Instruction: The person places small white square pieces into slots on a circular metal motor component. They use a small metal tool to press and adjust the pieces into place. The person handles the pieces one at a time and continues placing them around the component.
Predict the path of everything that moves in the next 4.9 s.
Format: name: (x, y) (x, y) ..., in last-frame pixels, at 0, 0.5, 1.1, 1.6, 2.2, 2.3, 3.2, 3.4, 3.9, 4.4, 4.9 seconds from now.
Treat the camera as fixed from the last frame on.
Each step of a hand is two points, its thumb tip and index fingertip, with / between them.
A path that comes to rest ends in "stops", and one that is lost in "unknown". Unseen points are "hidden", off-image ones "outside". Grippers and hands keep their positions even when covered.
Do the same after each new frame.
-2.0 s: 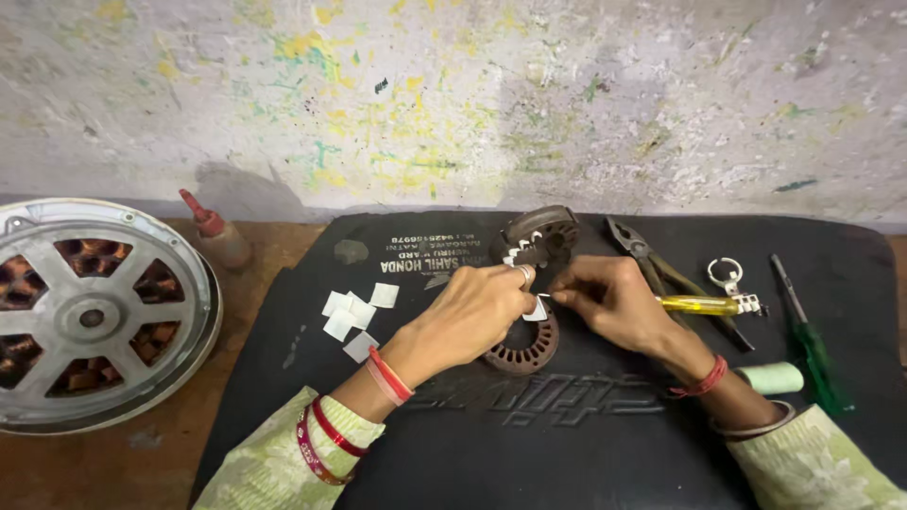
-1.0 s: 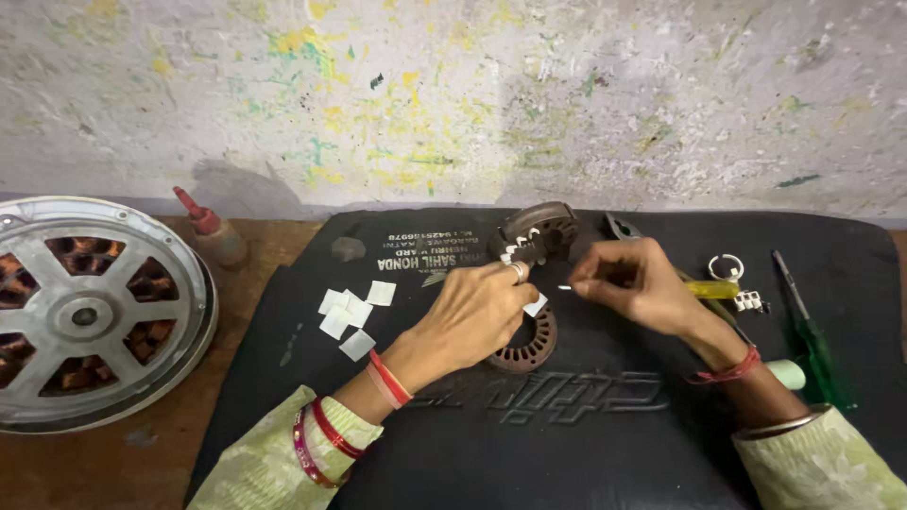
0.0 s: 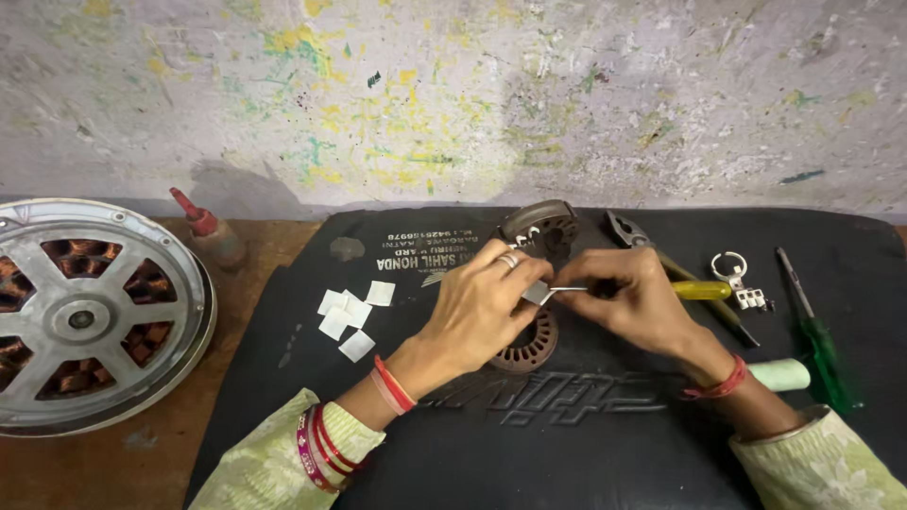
yellow-handled tester screwdriver: (689, 290) (692, 289) (685, 291) (684, 288) (680, 283) (681, 284) (680, 272) (679, 271) (682, 277) (681, 280) (676, 282)
left hand: (532, 305)/(542, 271) (517, 299)/(521, 291) (512, 310)/(518, 309) (511, 313)/(524, 310) (515, 313)/(524, 312) (516, 311)/(526, 311) (522, 313)/(519, 311) (520, 315)/(521, 312) (517, 313)/(522, 315) (518, 313)/(531, 314) (516, 312)/(531, 312)

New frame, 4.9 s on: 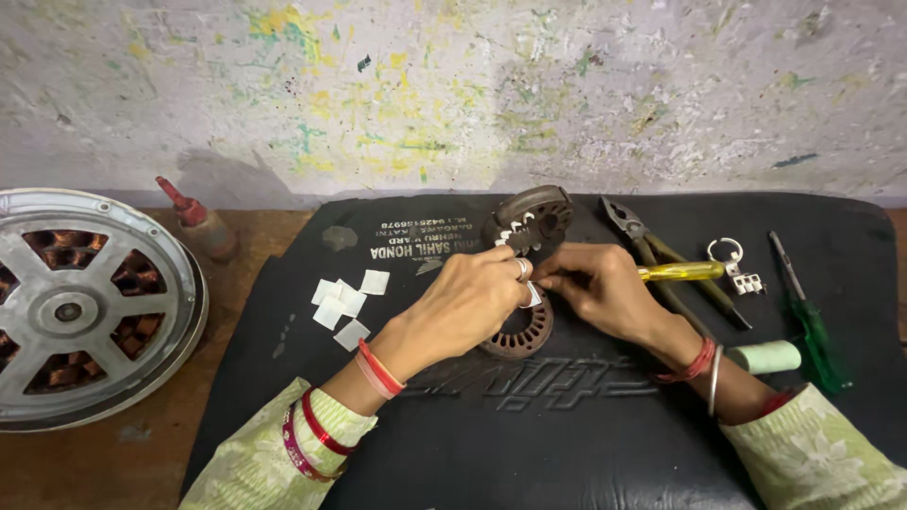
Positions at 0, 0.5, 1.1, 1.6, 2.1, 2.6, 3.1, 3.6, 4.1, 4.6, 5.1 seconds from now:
small white insulation paper square: (531, 295) (535, 300) (536, 287) (535, 276) (534, 275) (536, 269) (533, 275) stops
yellow-handled tester screwdriver: (672, 271) (675, 261) (686, 264) stops
left hand: (511, 303)/(526, 302) (514, 304)/(528, 300) (523, 293)/(528, 282) (525, 272)/(530, 257) (527, 270)/(529, 255) (534, 287)/(532, 255) (535, 292)/(533, 264) (529, 285)/(532, 268) stops
right hand: (546, 284)/(538, 273) (550, 294)/(551, 290) (570, 280)/(563, 277) (569, 278)/(563, 257) (545, 293)/(544, 255) (548, 289)/(549, 252) (550, 285)/(550, 265) (548, 290)/(545, 263) (543, 301)/(543, 252) (547, 295)/(544, 265) (543, 293)/(540, 262)

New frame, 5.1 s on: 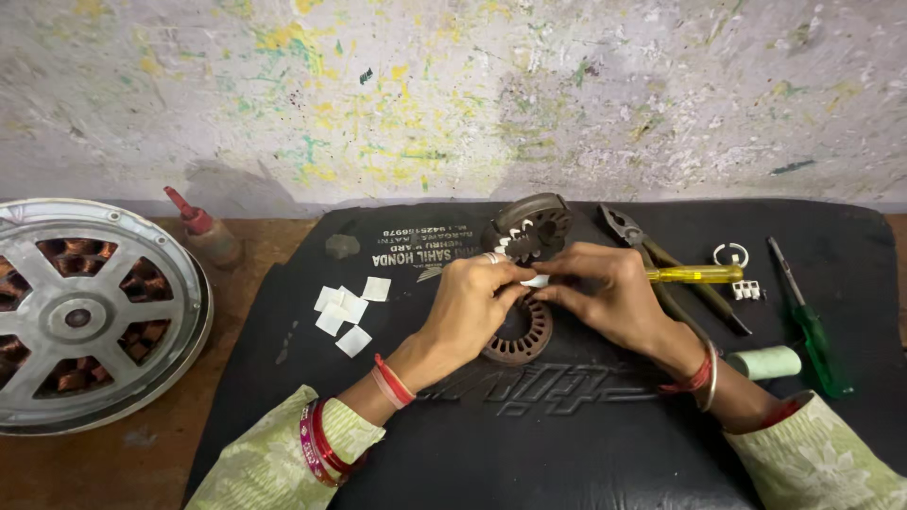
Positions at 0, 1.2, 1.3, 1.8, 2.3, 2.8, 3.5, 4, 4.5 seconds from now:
small white insulation paper square: (536, 280) (554, 259) (554, 259) (552, 260) (551, 261) (540, 262) (535, 259) hidden hidden
left hand: (526, 289)/(533, 270) (495, 260)/(488, 222) (496, 261)/(487, 224) (498, 262)/(493, 231) (495, 254)/(488, 227) (502, 258)/(497, 229) (513, 270)/(508, 234) stops
right hand: (543, 296)/(541, 265) (564, 267)/(564, 255) (563, 267)/(564, 255) (563, 269)/(563, 256) (562, 270)/(563, 258) (550, 271)/(553, 260) (544, 265)/(551, 253) stops

